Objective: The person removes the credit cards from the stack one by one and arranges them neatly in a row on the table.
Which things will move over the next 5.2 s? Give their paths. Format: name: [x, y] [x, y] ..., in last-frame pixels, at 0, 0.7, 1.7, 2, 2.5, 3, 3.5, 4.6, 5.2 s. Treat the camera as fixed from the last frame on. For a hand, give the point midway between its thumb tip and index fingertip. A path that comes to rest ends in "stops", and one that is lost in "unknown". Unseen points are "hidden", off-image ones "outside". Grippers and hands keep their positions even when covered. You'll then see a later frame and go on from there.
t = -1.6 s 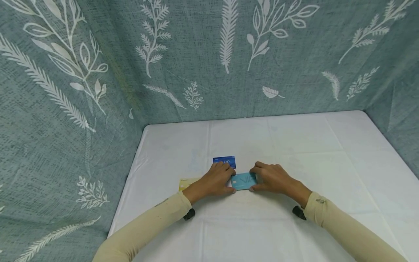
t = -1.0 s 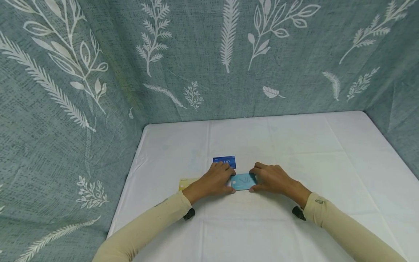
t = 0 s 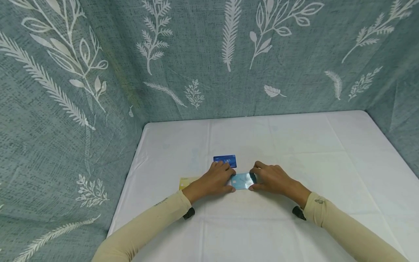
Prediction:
left hand: [227, 180] [227, 181] [220, 168] [212, 163] stops
right hand: [241, 180] [241, 180] [234, 170] [228, 163] [223, 162] stops

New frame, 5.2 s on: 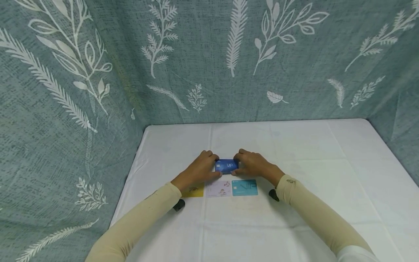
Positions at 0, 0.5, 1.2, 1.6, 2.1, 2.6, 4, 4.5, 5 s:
dark blue credit card: [227, 166] [228, 167] [230, 168] [231, 169] [233, 170] [234, 170] [238, 172] [242, 173] [244, 174]
right hand: [224, 166] [227, 167] [228, 168] [229, 168] [231, 170] [231, 169] [236, 172] [239, 174] [242, 174]

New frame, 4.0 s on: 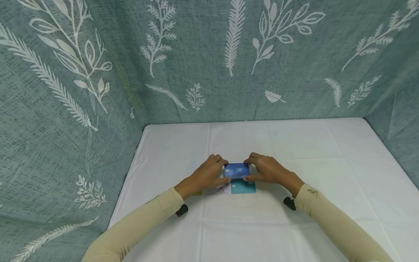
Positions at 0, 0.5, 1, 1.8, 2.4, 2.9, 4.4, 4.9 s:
dark blue credit card: [236, 170] [240, 172] [242, 172] [249, 172] [252, 172] [255, 171] [264, 175] [266, 178]
right hand: [235, 171] [238, 172] [240, 172] [246, 173] [251, 173] [254, 171] [262, 176] [264, 178]

